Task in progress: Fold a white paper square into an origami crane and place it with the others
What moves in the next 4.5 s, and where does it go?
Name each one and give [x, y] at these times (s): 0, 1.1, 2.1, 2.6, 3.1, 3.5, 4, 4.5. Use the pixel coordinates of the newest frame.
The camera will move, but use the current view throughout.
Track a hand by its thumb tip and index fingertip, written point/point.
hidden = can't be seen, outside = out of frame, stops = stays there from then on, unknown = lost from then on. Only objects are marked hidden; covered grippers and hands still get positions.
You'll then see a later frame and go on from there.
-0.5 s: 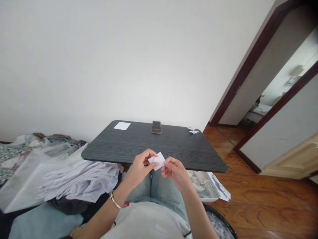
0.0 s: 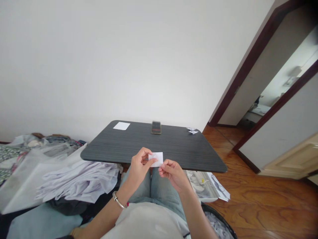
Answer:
left hand: [156, 159]/[152, 156] [155, 154]/[153, 158] [154, 154]/[152, 159] [155, 156]/[153, 162] [154, 156]/[152, 151] [160, 157]/[154, 146] [154, 153]/[151, 146] [157, 156]/[154, 148]

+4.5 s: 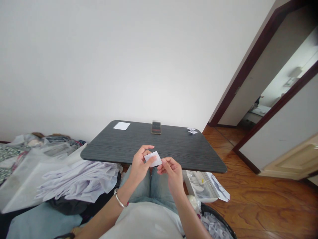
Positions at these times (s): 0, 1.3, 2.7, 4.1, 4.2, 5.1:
folded white paper: [154, 159] [160, 156] [158, 155] stops
left hand: [157, 156]/[154, 148] [157, 161]/[157, 163] [155, 157]/[152, 162] stops

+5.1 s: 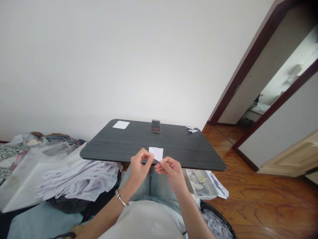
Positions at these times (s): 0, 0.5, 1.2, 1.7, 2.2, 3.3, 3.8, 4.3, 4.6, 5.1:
left hand: [153, 155]/[151, 160] [155, 157]/[154, 161] [155, 156]/[152, 159] [154, 155]/[152, 159] [154, 155]/[152, 158] [154, 157]/[153, 159] [155, 155]/[152, 157] [154, 154]/[151, 155] [158, 159]/[152, 156] [158, 160]/[151, 155]

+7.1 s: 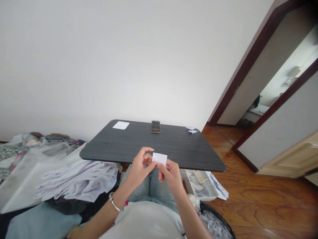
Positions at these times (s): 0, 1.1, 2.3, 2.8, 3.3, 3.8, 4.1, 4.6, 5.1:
left hand: [158, 162]/[154, 152] [157, 159]/[156, 153] [156, 159]/[153, 162] [158, 160]/[154, 151] [154, 156]/[151, 145] [159, 163]/[155, 148] [156, 162]/[154, 147] [154, 162]/[154, 147] [157, 160]/[158, 156]
right hand: [157, 162]/[155, 167] [159, 160]/[157, 165] [159, 160]/[158, 165] [159, 160]/[158, 165] [159, 162]/[160, 168] [158, 162]/[160, 169] [158, 162]/[159, 169] [162, 160]/[162, 166] [159, 162]/[160, 160]

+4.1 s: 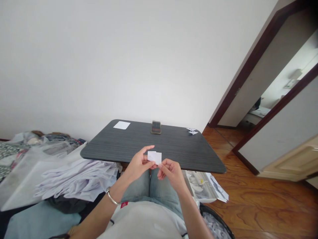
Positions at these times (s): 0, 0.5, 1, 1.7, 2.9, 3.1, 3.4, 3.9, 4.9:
folded white paper: [155, 157] [156, 156] [154, 161] [155, 165] [156, 160] stops
left hand: [157, 162]/[155, 147] [154, 163]/[155, 147] [157, 160]/[159, 157] [157, 161]/[157, 162] [155, 157]/[152, 162] [156, 158]/[153, 164] [155, 156]/[152, 161] [156, 157]/[153, 163] [156, 158]/[153, 164]
right hand: [158, 163]/[160, 170] [162, 161]/[162, 167] [160, 163]/[161, 161] [161, 163]/[162, 164] [162, 159]/[159, 165] [160, 161]/[159, 166] [161, 163]/[160, 161] [164, 160]/[165, 160] [165, 158]/[161, 162]

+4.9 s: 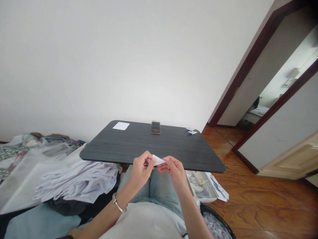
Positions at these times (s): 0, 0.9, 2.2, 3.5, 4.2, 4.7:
left hand: [156, 159]/[153, 164] [154, 157]/[151, 163] [157, 158]/[154, 152] [159, 159]/[157, 159] stops
right hand: [165, 158]/[162, 162] [164, 159]/[162, 164] [161, 161]/[161, 166] [160, 163]/[160, 169] [161, 164]/[158, 168] [159, 163]/[157, 169]

